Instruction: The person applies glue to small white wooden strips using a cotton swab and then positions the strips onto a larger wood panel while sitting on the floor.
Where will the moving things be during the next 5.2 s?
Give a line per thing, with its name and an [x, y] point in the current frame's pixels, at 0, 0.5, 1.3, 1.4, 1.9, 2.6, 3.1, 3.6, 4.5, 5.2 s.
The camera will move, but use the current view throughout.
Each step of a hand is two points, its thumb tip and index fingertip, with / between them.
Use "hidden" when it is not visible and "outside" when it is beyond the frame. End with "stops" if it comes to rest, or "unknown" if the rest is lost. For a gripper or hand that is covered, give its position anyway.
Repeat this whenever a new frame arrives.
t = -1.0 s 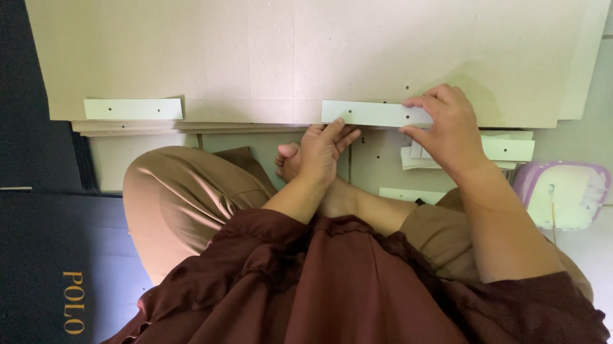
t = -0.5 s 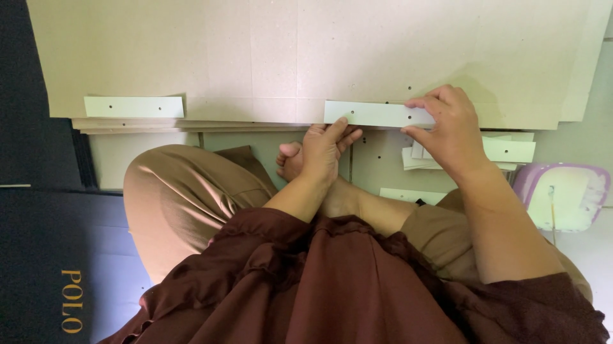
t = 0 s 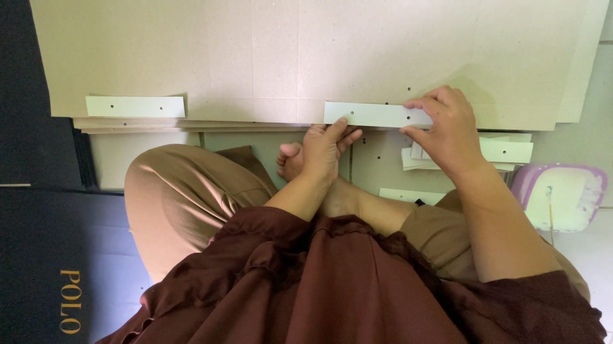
left hand: [343, 121]/[343, 114] [344, 121]/[342, 114] [342, 120]/[342, 119] [342, 120]/[340, 120] [341, 120]/[339, 119] [342, 120]/[339, 119] [342, 119]/[340, 118] [343, 119]/[341, 119] [332, 116]/[329, 120] [331, 125]/[320, 113]
right hand: [403, 128]/[409, 105] [404, 127]/[409, 105] [426, 113]/[430, 106] [426, 112]/[430, 105] [425, 108]/[427, 104] [423, 106]/[426, 102] [425, 105]/[427, 103] [422, 107]/[427, 104] [398, 137]/[386, 110] [402, 139]/[384, 111]

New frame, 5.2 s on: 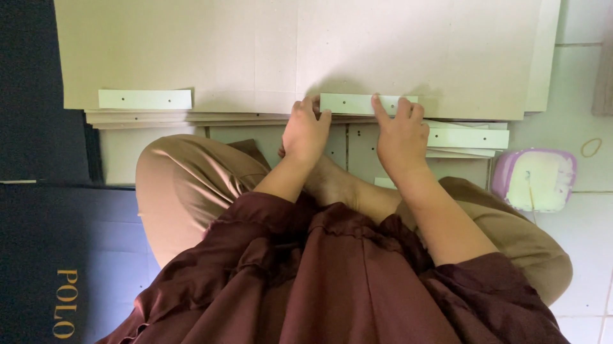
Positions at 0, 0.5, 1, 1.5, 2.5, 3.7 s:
left hand: [328, 113]/[318, 104] [325, 102]/[319, 105] [325, 104]/[318, 107] [328, 107]/[314, 98] [348, 133]/[355, 111] [346, 134]/[357, 107]
right hand: [393, 126]/[376, 101] [396, 123]/[377, 102] [396, 124]/[377, 102] [393, 126]/[376, 102] [361, 139]/[356, 104] [386, 150]/[380, 117]

